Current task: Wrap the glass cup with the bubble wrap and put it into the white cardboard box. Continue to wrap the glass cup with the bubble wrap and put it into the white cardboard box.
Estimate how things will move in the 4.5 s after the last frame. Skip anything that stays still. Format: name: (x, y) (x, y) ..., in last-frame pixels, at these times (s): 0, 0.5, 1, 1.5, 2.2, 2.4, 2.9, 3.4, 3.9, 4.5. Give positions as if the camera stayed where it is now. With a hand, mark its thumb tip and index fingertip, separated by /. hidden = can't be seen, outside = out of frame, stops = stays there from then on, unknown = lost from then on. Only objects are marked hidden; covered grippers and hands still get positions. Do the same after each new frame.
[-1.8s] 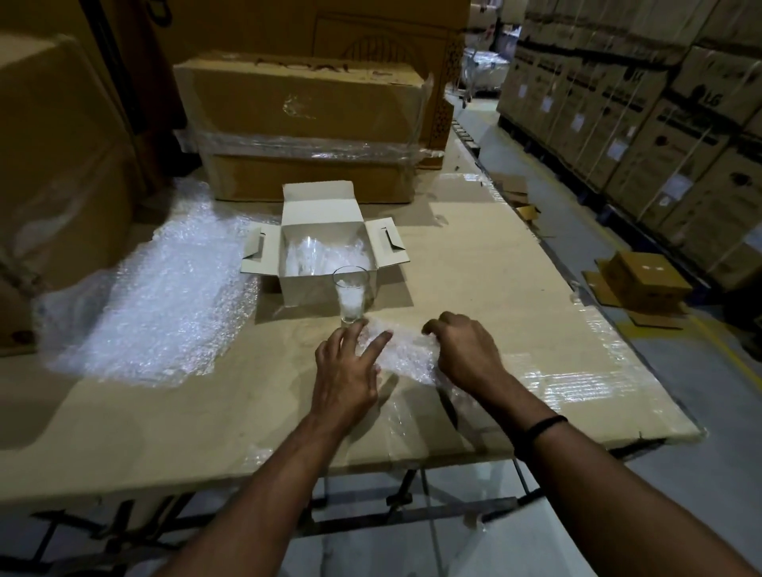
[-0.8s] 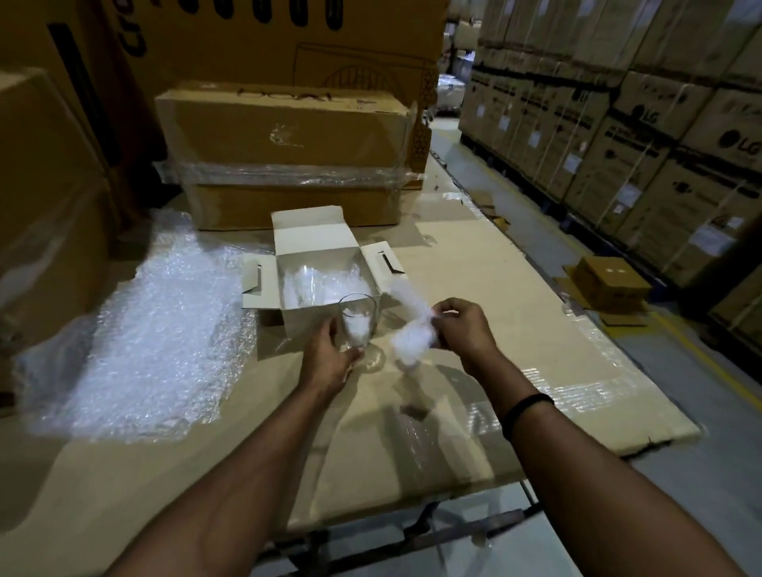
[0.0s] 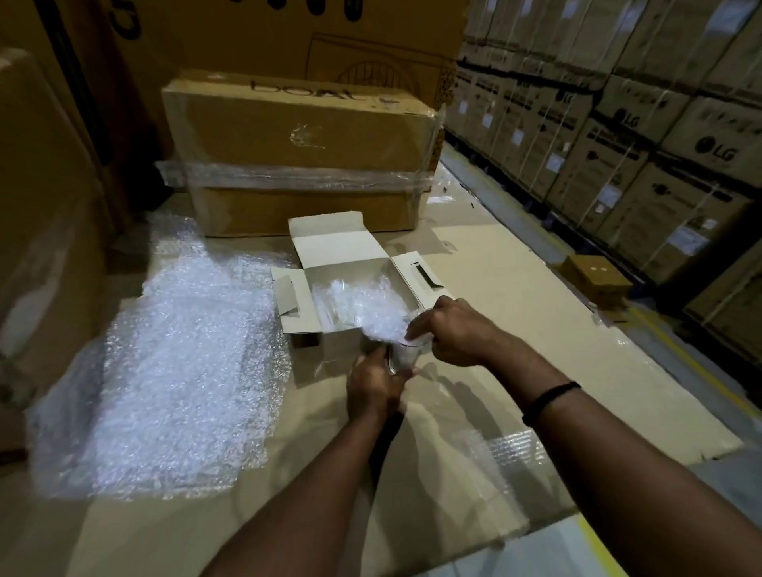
clear glass cup: (402, 357) (402, 354) (409, 350) (407, 343) (406, 343) (409, 340) (385, 287) (380, 303) stops
small bubble wrap piece: (391, 326) (397, 323) (412, 339) (410, 334) (404, 335) (407, 329) (384, 286) (381, 303) hidden hidden
left hand: (421, 362)/(395, 350) (419, 361)/(393, 336) (414, 366)/(406, 350) (422, 365)/(403, 341) (417, 369)/(406, 344) (388, 372)/(385, 348) (349, 367)/(336, 328) (346, 365)/(334, 326) (312, 367)/(304, 336) (169, 355)/(181, 363)
right hand: (440, 337)/(404, 334) (413, 326)/(407, 316) (443, 332)/(412, 330) (451, 336)/(414, 327) (414, 327)/(398, 309) (399, 347)/(405, 307) (398, 302)/(373, 266) (379, 304)/(381, 293) (368, 316)/(363, 312) (273, 414)/(271, 384)

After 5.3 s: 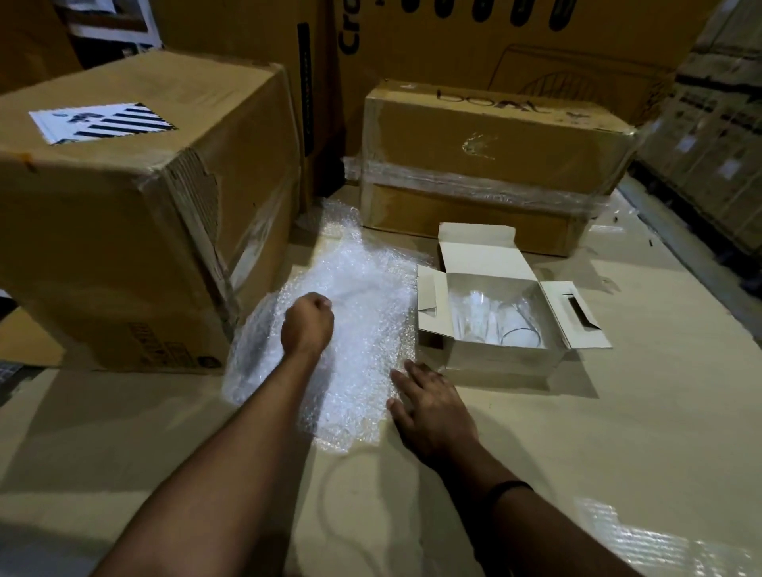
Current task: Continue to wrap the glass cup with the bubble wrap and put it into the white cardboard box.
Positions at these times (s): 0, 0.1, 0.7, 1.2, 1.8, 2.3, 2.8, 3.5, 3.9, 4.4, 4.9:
bubble wrap sheet: (348, 333) (345, 333) (366, 374) (523, 438) (596, 471) (552, 456) (544, 467) (563, 457) (535, 457) (532, 457) (540, 379)
left hand: (321, 303)/(328, 306) (311, 290)/(318, 291) (368, 436)/(374, 433) (517, 472)/(510, 415) (535, 429)/(524, 397) (505, 418)/(484, 371) (526, 444)/(515, 407) (506, 434)/(535, 377) (522, 442)/(518, 415) (509, 456)/(520, 406) (491, 369)/(501, 350)
right hand: (393, 401)/(395, 372) (392, 400)/(395, 372) (433, 355)/(426, 353) (630, 395)/(608, 383) (667, 429)/(635, 414) (544, 489)/(521, 440) (562, 487)/(559, 432) (620, 472)/(605, 463) (548, 489)/(546, 450) (556, 495)/(570, 451) (589, 400)/(582, 386)

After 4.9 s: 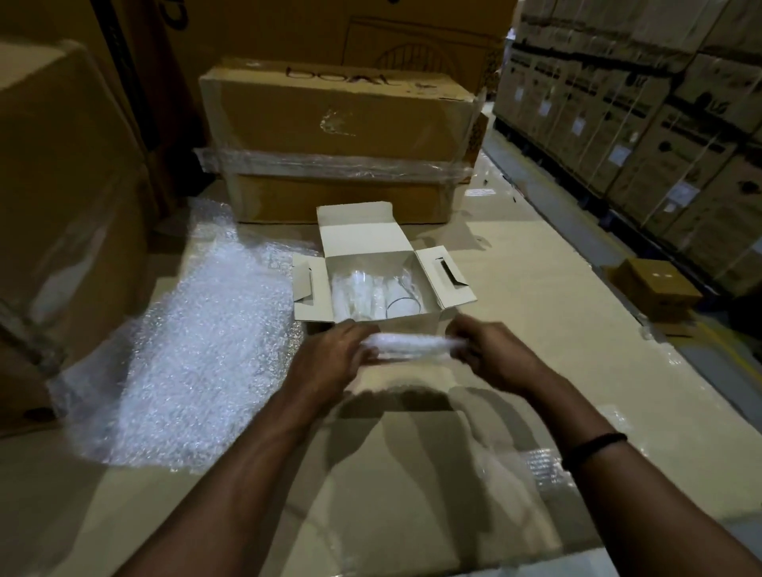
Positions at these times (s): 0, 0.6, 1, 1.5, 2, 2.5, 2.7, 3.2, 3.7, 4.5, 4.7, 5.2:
bubble wrap sheet: (411, 345) (370, 260) (374, 266) (372, 268) (374, 268) (367, 273) (367, 273) (367, 273) (367, 273) hidden hidden hidden
bubble wrap sheet: hidden hidden hidden hidden hidden hidden (213, 346) (214, 364) (212, 379) (430, 394) (423, 411) (383, 411)
left hand: (369, 346)/(376, 325) (330, 270)/(333, 263) (346, 271)/(353, 253) (341, 263)/(341, 253) (342, 276)/(339, 271) (292, 292)/(299, 271) (252, 349)/(237, 332) (200, 330)/(205, 328) (227, 395)/(238, 391) (449, 438)/(434, 391) (408, 394)/(402, 369) (339, 389)/(320, 352)
right hand: (459, 353)/(452, 341) (409, 262)/(405, 259) (408, 267)/(390, 260) (403, 264)/(384, 260) (414, 269)/(411, 269) (399, 274)/(378, 257) (336, 328)/(324, 317) (273, 383)/(279, 355) (258, 345)/(259, 339) (503, 366)/(497, 347) (465, 380)/(461, 349) (388, 457)/(379, 404)

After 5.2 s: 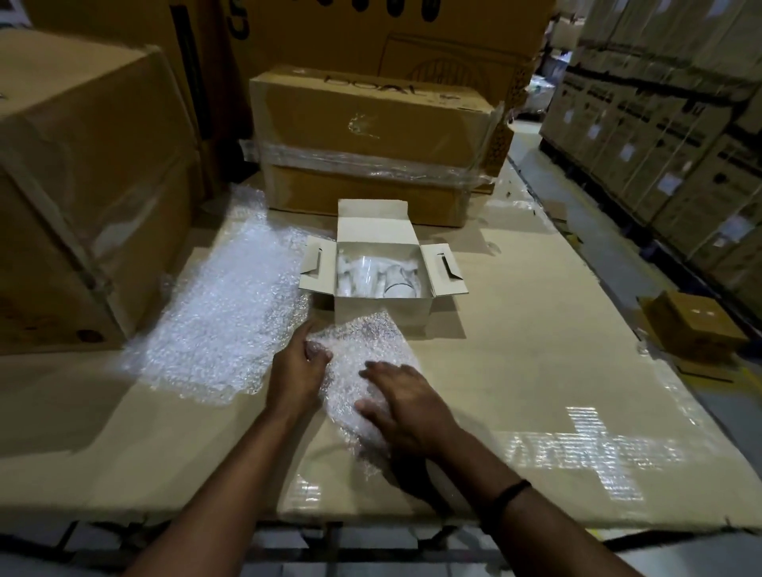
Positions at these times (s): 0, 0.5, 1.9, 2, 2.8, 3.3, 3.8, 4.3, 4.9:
bubble wrap sheet: (363, 375) (372, 384) (412, 369) (410, 365) (422, 386) (404, 385) (393, 360) (387, 281) (392, 291)
left hand: (328, 351)/(316, 318) (359, 367)/(356, 342) (368, 340)/(362, 320) (369, 350)/(360, 302) (381, 377)/(388, 354) (375, 387)/(378, 347) (347, 347)/(356, 333) (332, 288)/(358, 274) (353, 293)/(373, 285)
right hand: (354, 404)/(361, 368) (386, 409)/(389, 368) (479, 365)/(472, 358) (477, 355)/(474, 345) (485, 394)/(466, 382) (434, 385)/(443, 356) (433, 373)/(437, 367) (435, 277)/(421, 269) (438, 279)/(417, 275)

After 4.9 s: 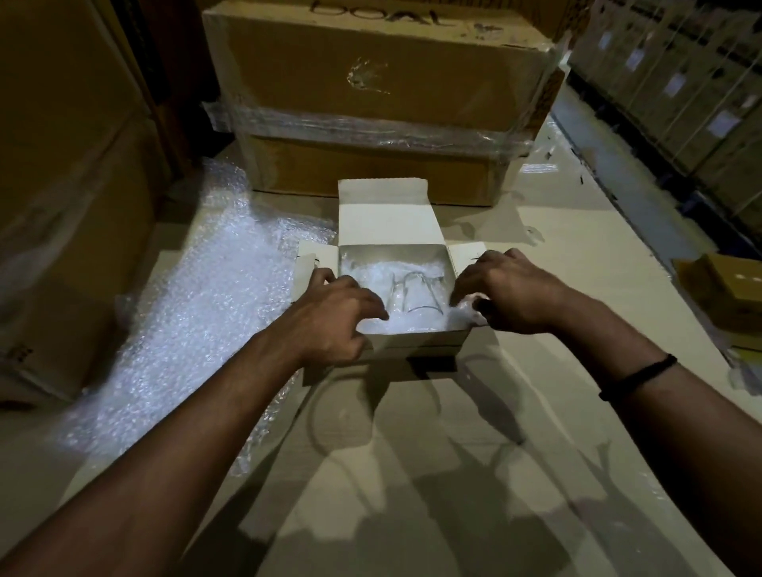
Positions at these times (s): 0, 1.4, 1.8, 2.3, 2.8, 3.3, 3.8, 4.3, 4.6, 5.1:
bubble wrap sheet: (414, 321) (376, 327) hidden hidden hidden hidden hidden hidden hidden hidden
bubble wrap sheet: hidden hidden (223, 334) (223, 334) (224, 352) (216, 365) (272, 403) (416, 427) (402, 445) (400, 448)
left hand: (363, 334)/(388, 314) (350, 351)/(357, 320) (230, 377)/(245, 348) (204, 367)/(207, 367) (190, 368)/(199, 347) (202, 416)/(203, 420) (246, 482)/(265, 438) (404, 459)/(410, 407) (321, 399)/(329, 383) (357, 468)/(362, 418)
right hand: (476, 305)/(447, 298) (422, 343)/(379, 326) (395, 347)/(360, 326) (352, 347)/(337, 321) (251, 402)/(264, 360) (272, 341)/(282, 359) (327, 389)/(318, 380) (491, 417)/(471, 392) (482, 453)/(450, 440) (463, 472)/(439, 446)

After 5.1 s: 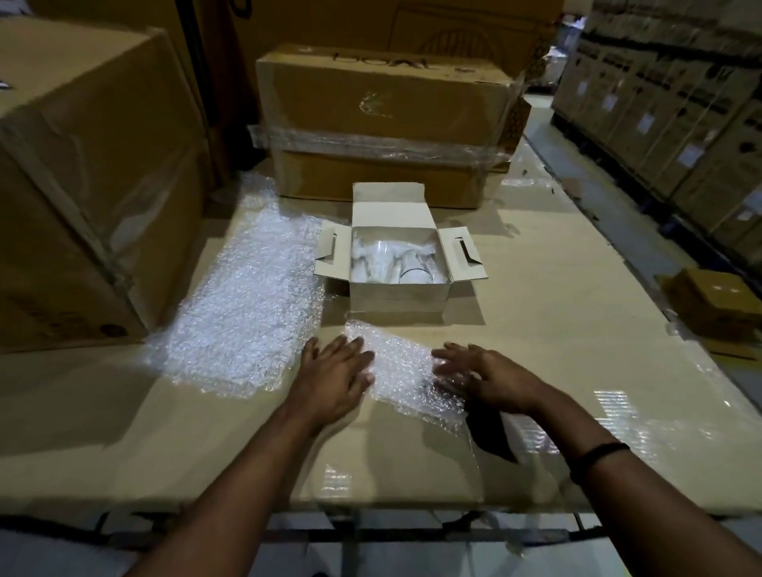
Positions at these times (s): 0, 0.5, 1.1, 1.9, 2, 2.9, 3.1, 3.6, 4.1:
bubble wrap sheet: (401, 374) (396, 370) (403, 358) (443, 278) (441, 256) (436, 270) (434, 267) stops
left hand: (369, 373)/(372, 350) (374, 364)/(380, 338) (367, 351)/(368, 339) (384, 306)/(416, 281) (399, 288)/(418, 268) (438, 275)/(443, 282) (433, 276)/(436, 276) (460, 290)/(437, 297) (456, 287)/(431, 297)
right hand: (450, 379)/(431, 365) (415, 382)/(422, 344) (435, 371)/(434, 360) (475, 264)/(465, 253) (460, 253)/(461, 236) (430, 262)/(424, 252) (430, 264)/(417, 243) (439, 259)/(435, 260) (435, 271)/(430, 258)

